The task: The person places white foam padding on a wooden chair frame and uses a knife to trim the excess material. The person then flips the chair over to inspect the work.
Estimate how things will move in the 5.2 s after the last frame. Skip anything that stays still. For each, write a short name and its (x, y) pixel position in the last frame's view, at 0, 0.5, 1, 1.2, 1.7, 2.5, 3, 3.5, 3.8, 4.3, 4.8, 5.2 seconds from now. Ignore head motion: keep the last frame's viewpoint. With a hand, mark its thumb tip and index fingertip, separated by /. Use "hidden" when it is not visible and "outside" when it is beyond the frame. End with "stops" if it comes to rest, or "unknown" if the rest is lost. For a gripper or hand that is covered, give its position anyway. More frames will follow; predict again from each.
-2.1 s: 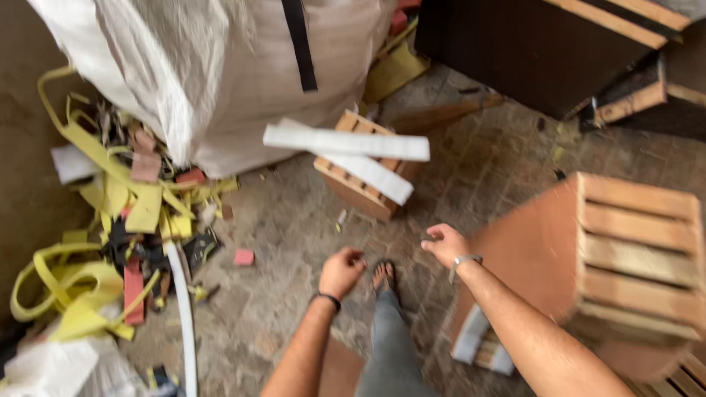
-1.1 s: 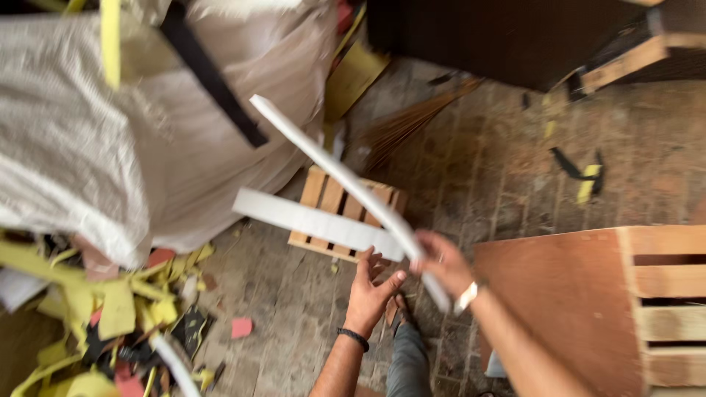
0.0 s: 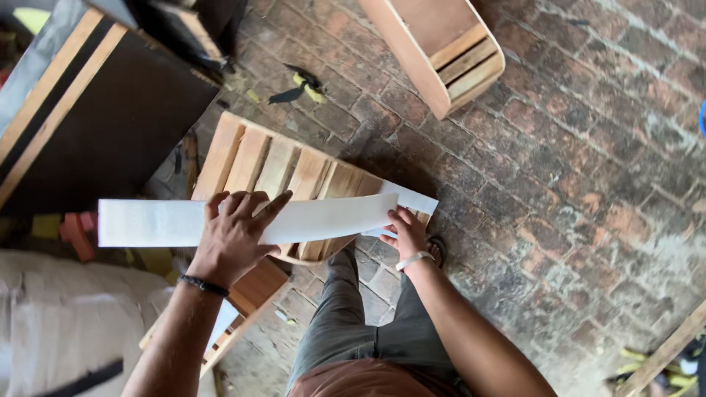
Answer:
white foam strip: (252, 221) (255, 191) (253, 178) (253, 174) (258, 177) (249, 177) (296, 185) (323, 185) (325, 183) (330, 186) (331, 180) (302, 181)
left hand: (277, 252)/(290, 186) (281, 235)/(305, 179) (285, 226)/(314, 174) (286, 222)/(315, 170) (291, 221)/(317, 169) (283, 215)/(305, 167) (254, 196)/(273, 148) (255, 186)/(270, 131) (261, 151)/(242, 128) (261, 152)/(243, 131) (324, 141)/(318, 115) (365, 165)/(354, 136)
right hand: (390, 211)/(388, 205) (375, 215)/(378, 200) (370, 209)/(373, 197) (371, 208)/(376, 194) (375, 205)/(375, 196) (369, 204)/(375, 196) (349, 202)/(355, 191) (347, 201)/(348, 191) (340, 204)/(337, 186) (339, 208)/(325, 178) (348, 200)/(380, 160) (382, 220)/(399, 201)

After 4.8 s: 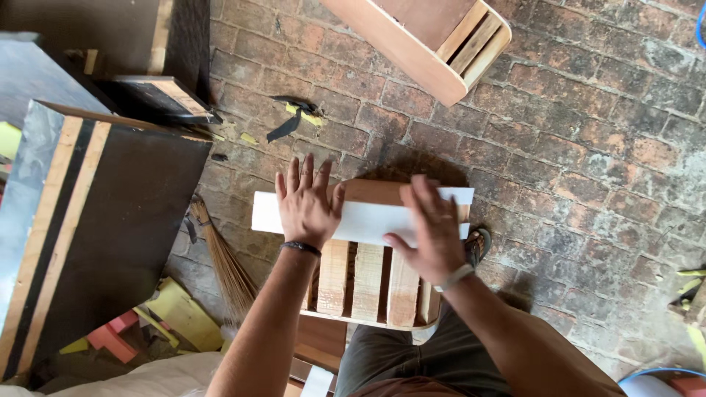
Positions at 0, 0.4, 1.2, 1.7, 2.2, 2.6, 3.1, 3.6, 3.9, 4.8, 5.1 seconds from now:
white foam strip: (359, 221) (327, 228) (329, 248) (309, 213) (353, 191) stops
white foam strip: (317, 383) (317, 383) (317, 383) (317, 383) outside outside outside outside (386, 383) (377, 358) (375, 366)
left hand: (337, 183)/(321, 158) (387, 194)/(365, 167) (374, 222)/(352, 194) (372, 215)/(341, 195) (326, 375)/(303, 367) (317, 394)/(293, 389) outside outside/(357, 394) (428, 391)/(408, 366) (456, 381)/(433, 359) (456, 382)/(442, 367)
right hand: (384, 236)/(406, 191) (421, 241)/(426, 210) (416, 273)/(415, 232) (412, 266)/(398, 241) (435, 202)/(436, 181) (357, 371)/(351, 360) (421, 350)/(421, 331) (479, 313)/(481, 291) (470, 280)/(469, 269) (458, 278)/(458, 259) (457, 278)/(450, 263)

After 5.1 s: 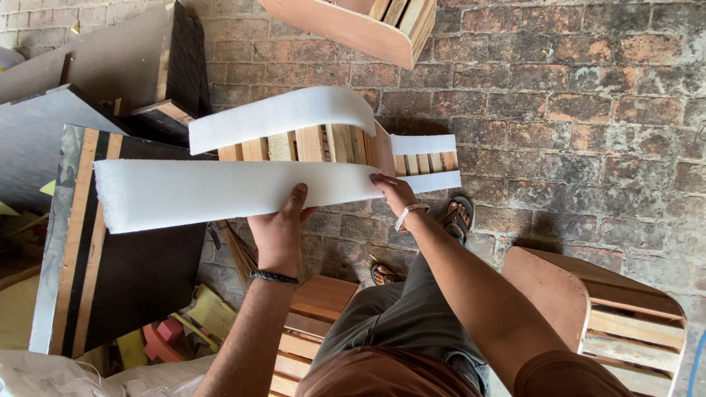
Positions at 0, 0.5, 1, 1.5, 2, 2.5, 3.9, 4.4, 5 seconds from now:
wooden chair frame: (329, 151) (329, 151) (329, 151) (329, 151) (329, 151) (329, 151) (313, 189) (321, 153) (328, 149)
white foam strip: (245, 190) (232, 205) (237, 226) (267, 236) (281, 235) (287, 235) (298, 222) stops
left hand: (300, 184)/(296, 181) (243, 201)/(246, 202) (221, 216)/(223, 217) (240, 224)/(243, 224) (254, 225)/(258, 227) (253, 231)/(248, 231) (313, 184)/(286, 138) (282, 169)/(250, 128) (256, 139)/(232, 97)
right hand: (375, 179)/(377, 175) (348, 195)/(356, 188) (342, 221)/(343, 208) (342, 228)/(333, 213) (319, 232)/(305, 218) (305, 235)/(292, 218) (387, 174)/(430, 134) (403, 124)/(408, 121) (405, 173)/(421, 167)

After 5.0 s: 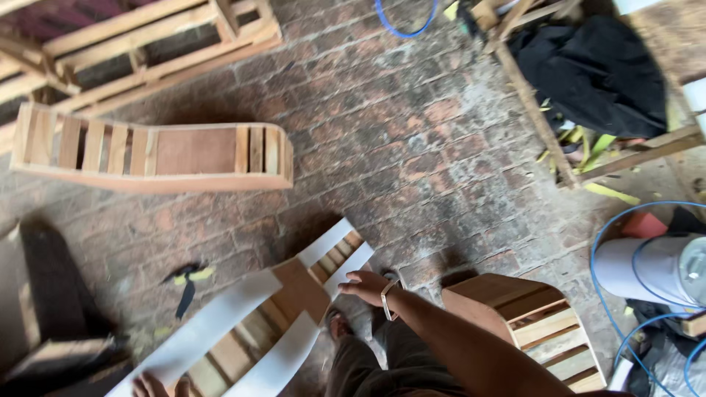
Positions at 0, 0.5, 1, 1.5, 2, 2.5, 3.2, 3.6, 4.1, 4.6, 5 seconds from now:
wooden chair frame: (270, 314) (254, 373) stops
long flat knife blade: hidden hidden outside outside outside outside (492, 154) (357, 385) outside outside outside
left hand: (199, 338)/(162, 316) (357, 256)/(354, 234) (496, 114)/(495, 102) (636, 19)/(643, 4) (636, 17)/(643, 14) outside (454, 211)/(466, 201) (362, 370)/(380, 343) outside outside outside
right hand: (335, 288)/(344, 274) (471, 247)/(466, 233) (598, 123)/(586, 126) (666, 49)/(675, 42) (698, 42)/(693, 44) outside/(602, 9) (473, 182)/(469, 193) (380, 326)/(380, 336) outside outside outside

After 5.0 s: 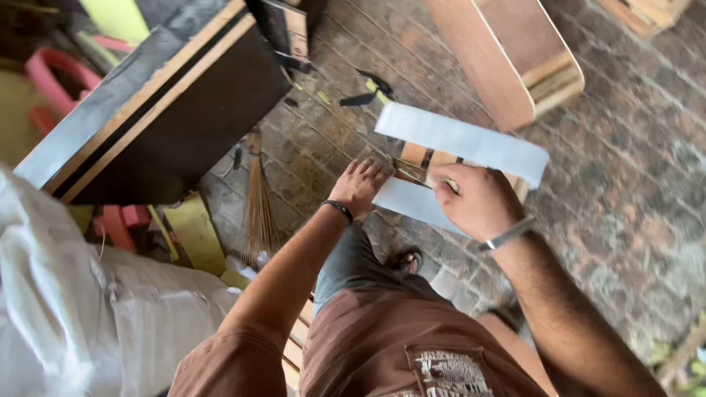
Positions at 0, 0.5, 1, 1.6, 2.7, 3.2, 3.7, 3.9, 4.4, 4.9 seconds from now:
wooden chair frame: (452, 176) (452, 176) (452, 176) (452, 176) (452, 176) (452, 176) (436, 213) (425, 198) (433, 187) (406, 174)
long flat knife blade: (417, 173) (377, 167) (363, 191) (358, 195) (370, 124) (461, 140) (618, 256) (556, 215) (488, 163) (484, 167)
left hand: (375, 206)/(387, 165) (368, 225)/(383, 190) (355, 220)/(370, 192) (352, 216)/(366, 172) (368, 150)/(386, 130) (369, 169)/(381, 128) (455, 201)/(463, 157) (437, 185)/(451, 143) (412, 176)/(381, 150) (320, 157)/(305, 150)
right hand: (436, 184)/(433, 168) (399, 205)/(401, 202) (384, 220)/(383, 223) (377, 223)/(377, 227) (381, 169)/(383, 157) (474, 215)/(490, 208) (522, 289)/(528, 285) (497, 246)/(490, 238) (441, 202)/(435, 197) (467, 207)/(461, 206)

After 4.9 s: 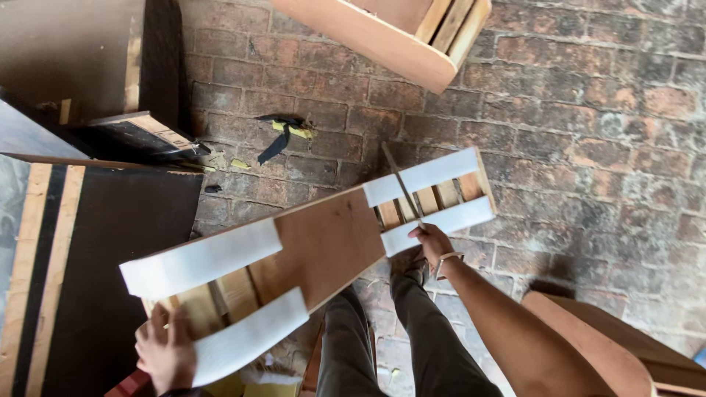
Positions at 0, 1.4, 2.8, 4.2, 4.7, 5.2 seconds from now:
wooden chair frame: (320, 245) (425, 164) (415, 148) stops
long flat knife blade: (402, 185) (538, 109) (370, 138) (375, 187) (385, 182) (377, 183)
left hand: (178, 309)/(161, 307) (314, 168)/(322, 175) (367, 155)/(367, 136) (362, 152)/(365, 131) (363, 156)/(365, 135) (371, 177)/(361, 150)
right hand: (421, 233)/(414, 235) (533, 154)/(527, 160) (375, 182)/(377, 162) (377, 232)/(381, 211) stops

